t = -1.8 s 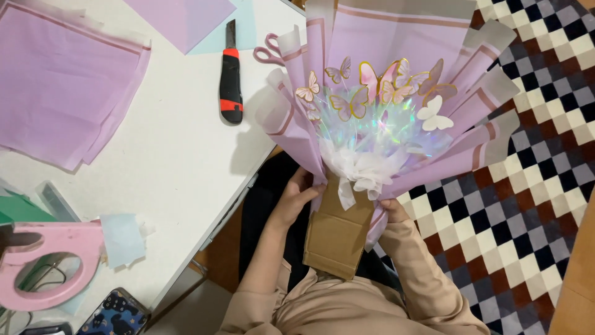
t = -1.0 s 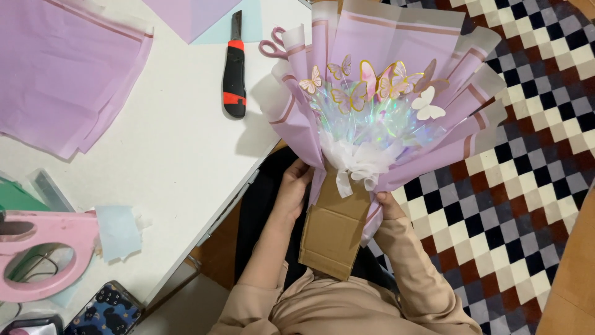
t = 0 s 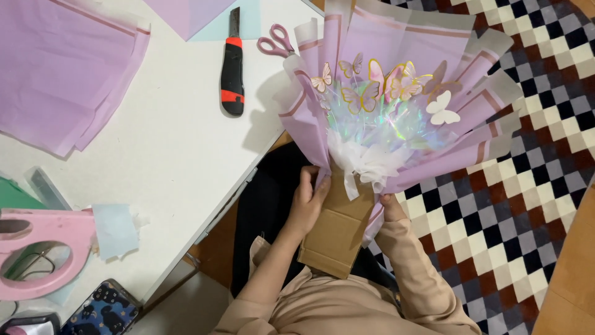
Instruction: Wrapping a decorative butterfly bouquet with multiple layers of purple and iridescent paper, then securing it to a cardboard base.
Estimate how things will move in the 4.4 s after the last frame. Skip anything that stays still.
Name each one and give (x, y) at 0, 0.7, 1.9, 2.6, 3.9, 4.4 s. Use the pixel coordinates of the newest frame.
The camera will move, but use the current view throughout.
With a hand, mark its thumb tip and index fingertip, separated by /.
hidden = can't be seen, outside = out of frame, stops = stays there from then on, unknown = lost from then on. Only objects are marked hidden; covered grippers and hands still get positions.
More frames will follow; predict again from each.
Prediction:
purple-wrapped butterfly bouquet with cardboard base: (377, 130) (431, 121) (455, 167) (453, 154) (370, 100) (369, 116)
left hand: (327, 178)/(327, 171) (382, 165)/(370, 145) (404, 188)/(405, 172) (401, 180)/(399, 159) (326, 148)/(310, 136) (333, 169)/(323, 160)
right hand: (379, 193)/(366, 175) (588, 164)/(579, 156) (482, 198)/(462, 201) outside unknown

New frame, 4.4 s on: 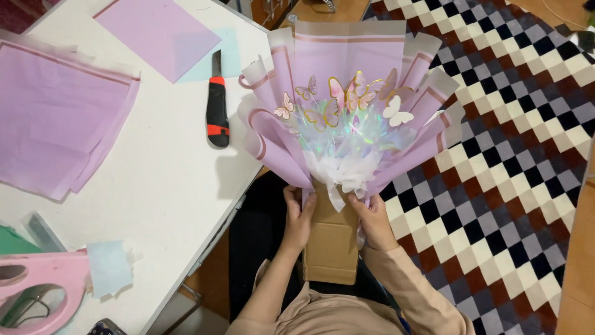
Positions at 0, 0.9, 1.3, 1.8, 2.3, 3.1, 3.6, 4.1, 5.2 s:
purple-wrapped butterfly bouquet with cardboard base: (344, 140) (320, 161) (327, 154) (321, 143) (322, 144) (326, 162) (328, 161) (328, 164) (324, 164)
left hand: (315, 192)/(305, 185) (292, 223)/(280, 206) (302, 220)/(282, 194) (301, 216)/(281, 193) (301, 214)/(271, 186) (297, 218)/(288, 197) (294, 218)/(292, 201) stops
right hand: (348, 200)/(357, 180) (471, 177)/(478, 165) (305, 212)/(306, 190) (266, 185)/(278, 172) (255, 165)/(253, 162) (359, 221)/(384, 183) (326, 219)/(347, 193) (326, 217)/(346, 190) (321, 224)/(338, 195)

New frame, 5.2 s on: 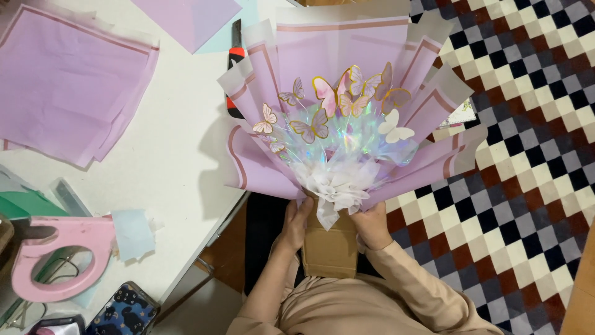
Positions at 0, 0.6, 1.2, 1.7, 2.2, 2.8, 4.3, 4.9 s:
purple-wrapped butterfly bouquet with cardboard base: (342, 141) (339, 136) (345, 147) (349, 146) (348, 146) (351, 145) (352, 149) (346, 107)
left hand: (311, 193)/(312, 176) (327, 190)/(312, 173) (322, 204)/(323, 193) (325, 205)/(323, 190) (326, 203)/(324, 187) (327, 202)/(324, 188) (333, 197)/(320, 182) (342, 167)/(328, 152)
right hand: (336, 201)/(354, 174) (353, 197)/(371, 161) (485, 137)/(465, 110) (476, 114)/(467, 122) (484, 112)/(476, 99) (472, 147)/(443, 143) (352, 210)/(368, 182) (352, 170)/(360, 143)

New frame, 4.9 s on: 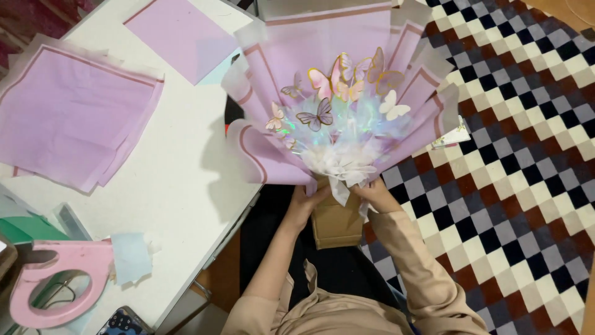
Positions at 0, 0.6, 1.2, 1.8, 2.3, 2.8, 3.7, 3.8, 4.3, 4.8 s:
purple-wrapped butterfly bouquet with cardboard base: (339, 128) (366, 128) (368, 133) (371, 135) (379, 129) (371, 152) (356, 137) (354, 137) (354, 138) (363, 137)
left hand: (336, 186)/(323, 171) (349, 171)/(340, 164) (352, 171)/(342, 169) (355, 178)/(342, 176) (344, 165)/(348, 149) (342, 181)/(339, 162) (322, 207)/(311, 178) (326, 210)/(314, 187) (331, 206)/(318, 190) (345, 199)/(318, 178)
right hand: (348, 188)/(355, 162) (366, 177)/(376, 159) (407, 198)/(416, 179) (372, 173)/(381, 158) (382, 174)/(374, 167) (378, 187)/(363, 183) (354, 200)/(370, 180) (354, 199)/(370, 179) (357, 195)/(377, 175) (329, 209)/(345, 178)

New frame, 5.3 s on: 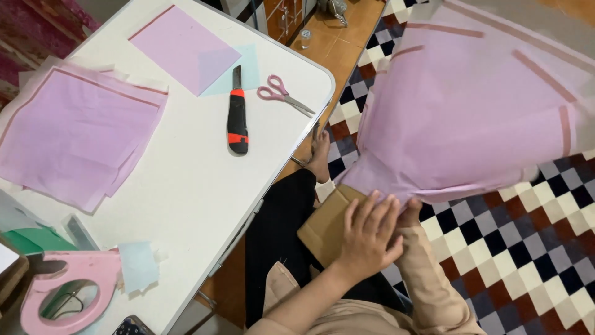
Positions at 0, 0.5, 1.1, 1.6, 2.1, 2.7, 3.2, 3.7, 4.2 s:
purple-wrapped butterfly bouquet with cardboard base: (432, 140) (423, 150) (422, 156) (360, 123) (307, 156) (359, 145) (356, 146) (345, 152) (412, 145)
left hand: (402, 235)/(397, 202) (416, 225)/(415, 203) (390, 207)/(390, 184) (337, 195)/(319, 158) (312, 209)/(333, 177) (332, 225)/(312, 181) (339, 221)/(317, 183) (339, 202)/(312, 175) (367, 203)/(361, 167)
right hand: (373, 192)/(367, 201) (396, 188)/(383, 194) (386, 178)/(379, 179) (391, 202)/(396, 174) (335, 242)/(340, 205) (366, 213)/(383, 181) (360, 206)/(381, 180) (398, 189)/(428, 162) (456, 154)/(481, 146)

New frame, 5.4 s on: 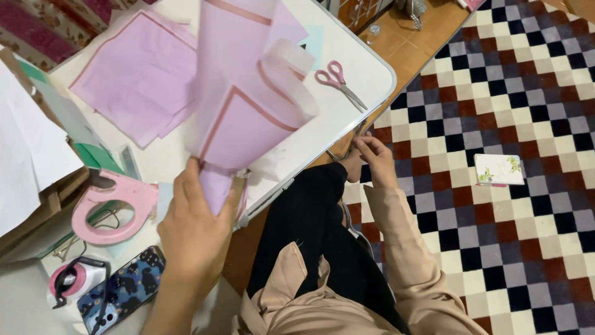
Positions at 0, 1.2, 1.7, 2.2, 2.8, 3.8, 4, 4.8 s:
purple-wrapped butterfly bouquet with cardboard base: (237, 121) (367, 261) (367, 272) (355, 261) (352, 258) stops
strip of clear tape: (359, 133) hidden (357, 261) (343, 238) (344, 238) (336, 241) stops
left hand: (236, 187)/(195, 160) (299, 262)/(342, 247) (299, 261)/(341, 246) (295, 257)/(338, 237) (292, 255)/(333, 235) (292, 253)/(329, 231) stops

